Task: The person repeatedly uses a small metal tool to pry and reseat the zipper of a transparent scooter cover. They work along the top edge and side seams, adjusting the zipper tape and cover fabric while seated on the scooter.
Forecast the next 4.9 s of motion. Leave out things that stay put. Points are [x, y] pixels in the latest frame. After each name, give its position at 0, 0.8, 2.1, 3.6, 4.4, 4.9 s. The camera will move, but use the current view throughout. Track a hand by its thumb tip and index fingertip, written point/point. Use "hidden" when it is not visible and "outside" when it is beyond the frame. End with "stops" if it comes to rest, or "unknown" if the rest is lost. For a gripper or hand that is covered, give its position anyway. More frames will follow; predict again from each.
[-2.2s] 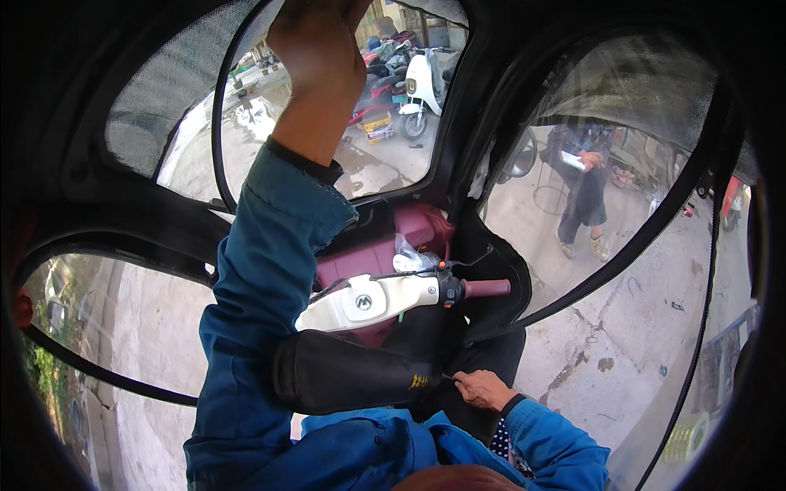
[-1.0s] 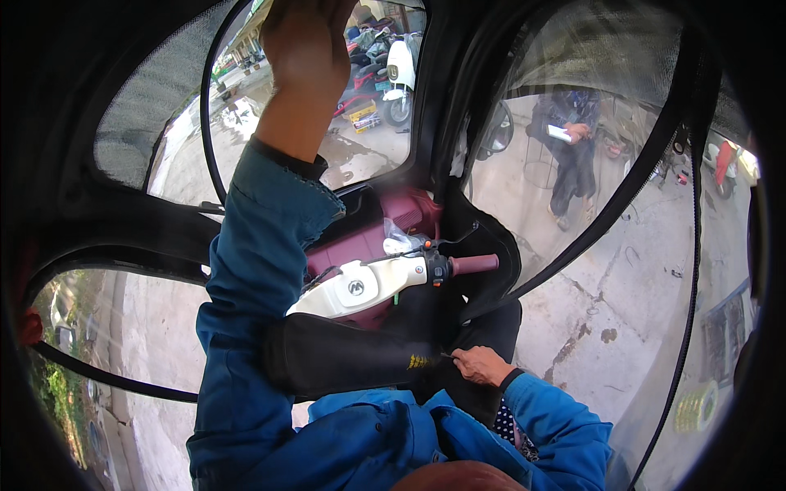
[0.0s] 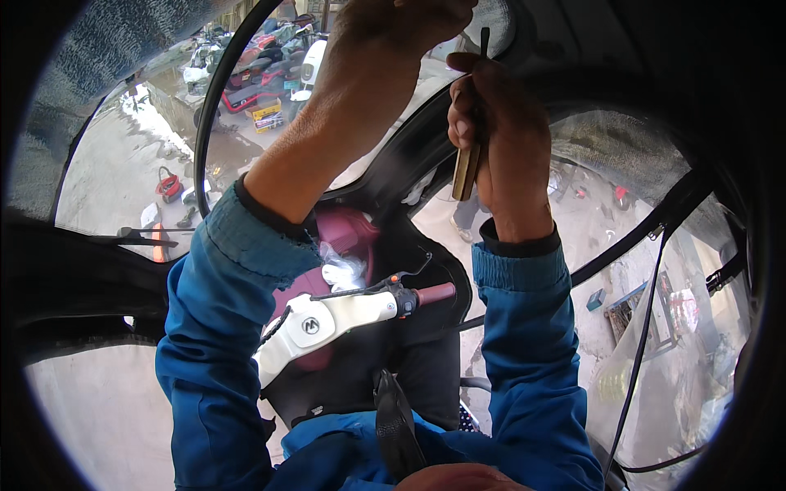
small flat screwdriver with amber handle: [473, 125] [473, 87] [484, 100] [417, 71] [435, 88] [503, 150]
long black rubber seal strip: [217, 83] [259, 10] [157, 79] [142, 40] outside [83, 89]
left hand: [460, 10]/outside [453, 18]/outside outside outside outside outside
right hand: [488, 70]/[452, 63] [498, 33]/[467, 16] [512, 37]/[481, 23] [440, 4]/outside [454, 26]/[419, 15] [523, 85]/[488, 73]

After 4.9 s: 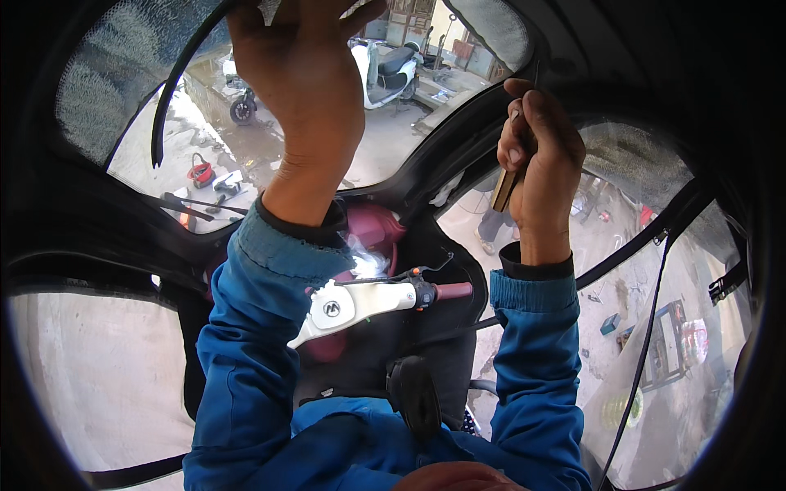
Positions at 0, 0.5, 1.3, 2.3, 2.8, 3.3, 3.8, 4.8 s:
small flat screwdriver with amber handle: [517, 150] [540, 114] [516, 112] [478, 68] [467, 63] [444, 65] [447, 65] [429, 58]
long black rubber seal strip: [190, 49] hidden hidden [181, 96] [187, 67] outside outside outside
left hand: outside outside [373, 1]/outside outside outside outside outside outside
right hand: [534, 94]/[507, 84] [536, 54]/[525, 44] [516, 43]/[497, 42] [494, 15]/[462, 10] [488, 16]/[457, 12] [462, 4]/[427, 2] [462, 3]/[429, 1] outside

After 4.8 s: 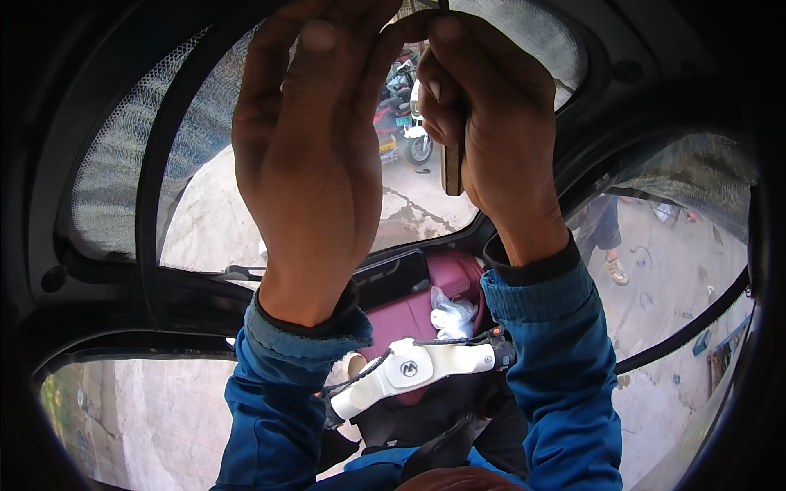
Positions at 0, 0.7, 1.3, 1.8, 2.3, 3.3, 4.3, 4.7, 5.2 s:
small flat screwdriver with amber handle: [451, 113] [508, 129] [588, 98] [539, 21] [540, 49] [538, 108] [521, 406] [485, 434] [495, 434]
long black rubber seal strip: [168, 117] [160, 137] hidden hidden hidden [158, 164] [365, 231] [443, 257] [443, 257]
left hand: [272, 56]/outside [334, 66]/[309, 12] [433, 55]/outside [444, 49]/outside [480, 54]/outside [494, 90]/outside [553, 289]/[585, 245] [538, 374]/[547, 371] [516, 378]/[522, 377]
right hand: [441, 21]/[403, 31] [519, 48]/[474, 49] [588, 49]/[554, 75] [556, 38]/[531, 64] [534, 28]/[514, 66] [545, 42]/[524, 65] [517, 409]/[504, 410] [486, 440]/[478, 437] [480, 428]/[475, 421]

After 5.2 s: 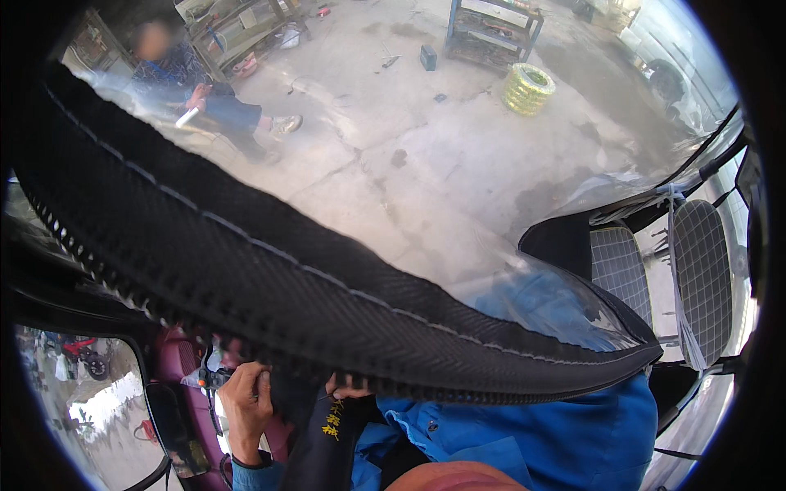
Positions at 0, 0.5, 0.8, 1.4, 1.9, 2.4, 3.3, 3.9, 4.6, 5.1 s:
small flat screwdriver with amber handle: [343, 386] [351, 370] [350, 375] [358, 386] [354, 384] [355, 376] [351, 378] [351, 367] stops
left hand: [262, 374]/[263, 368] [214, 391]/[213, 384] [211, 394]/[212, 388] [218, 398]/[220, 393] [217, 396]/[218, 389] [214, 392]/[218, 386] [215, 400]/[220, 397] [214, 401]/[217, 393] unknown
right hand: [331, 397]/[324, 395] [359, 372]/[356, 371] [360, 374]/[357, 373] [366, 386]/[364, 382] [363, 381]/[361, 377] [361, 377]/[356, 374] [357, 379]/[351, 378] [356, 370]/[350, 369] stops

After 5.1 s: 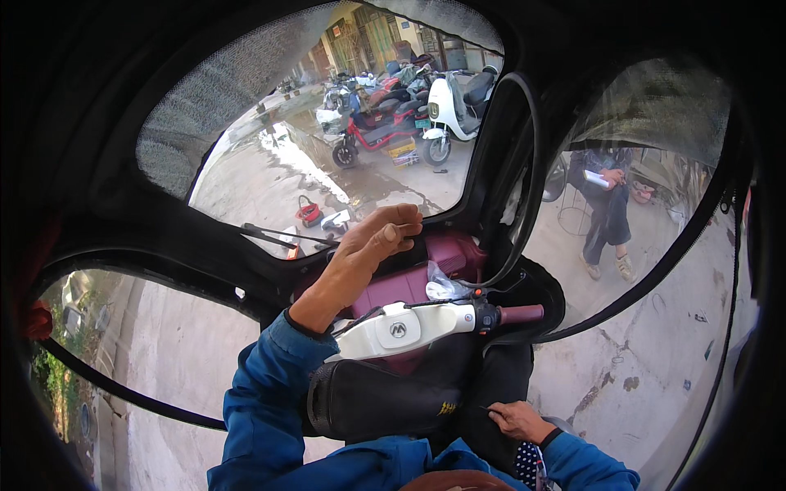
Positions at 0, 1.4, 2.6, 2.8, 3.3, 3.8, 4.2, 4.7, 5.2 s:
small flat screwdriver with amber handle: [491, 410] [565, 223] [557, 143] [551, 138] [549, 134] [563, 141] [576, 144] [548, 128] [529, 128]
long black rubber seal strip: [538, 166] [562, 149] [529, 124] [527, 117] [525, 120] [530, 115] [543, 108] [514, 114] [493, 108]
left hand: [391, 226]/[412, 208] [489, 145]/[479, 130] [496, 156]/[488, 116] [495, 154]/[488, 111] [497, 153]/[493, 103] [507, 146]/[498, 93] [516, 140]/[503, 84] [523, 136]/[507, 78] [540, 128]/[524, 73]
right hand: [491, 416]/[490, 411] [552, 198]/[555, 190] [543, 73]/[524, 67] [543, 62]/[522, 56] [535, 53]/[515, 51] [539, 74]/[529, 69] [556, 75]/[547, 70] [522, 63]/[515, 58] [508, 70]/[506, 81]

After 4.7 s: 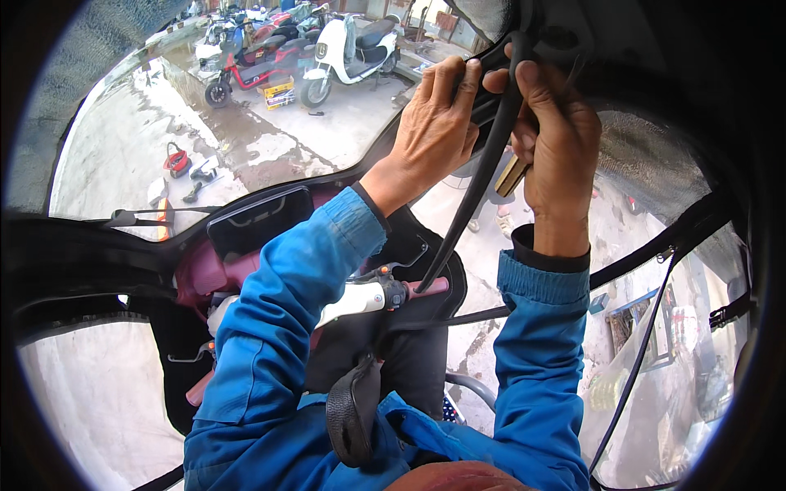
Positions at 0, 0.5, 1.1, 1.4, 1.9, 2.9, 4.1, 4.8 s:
small flat screwdriver with amber handle: [531, 145] [512, 141] [504, 144] [517, 134] [527, 165] [517, 186] [484, 133] [423, 144]
long black rubber seal strip: [504, 123] [478, 115] [464, 116] [428, 110] [443, 131] [403, 103] [349, 123] [387, 96]
left hand: [467, 121]/[476, 60] [493, 121]/[502, 64] [486, 107]/[483, 66] [507, 110]/[508, 56] [503, 113]/[518, 37] [483, 76]/[500, 20] [472, 87]/[498, 19] [477, 105]/[487, 26]
right hand: [534, 70]/[516, 54] [514, 70]/[502, 78] [526, 47]/[505, 62] [521, 44]/[503, 50] [551, 107]/[523, 92] [533, 135]/[503, 122] [484, 78]/[465, 78] [437, 88]/[423, 88]

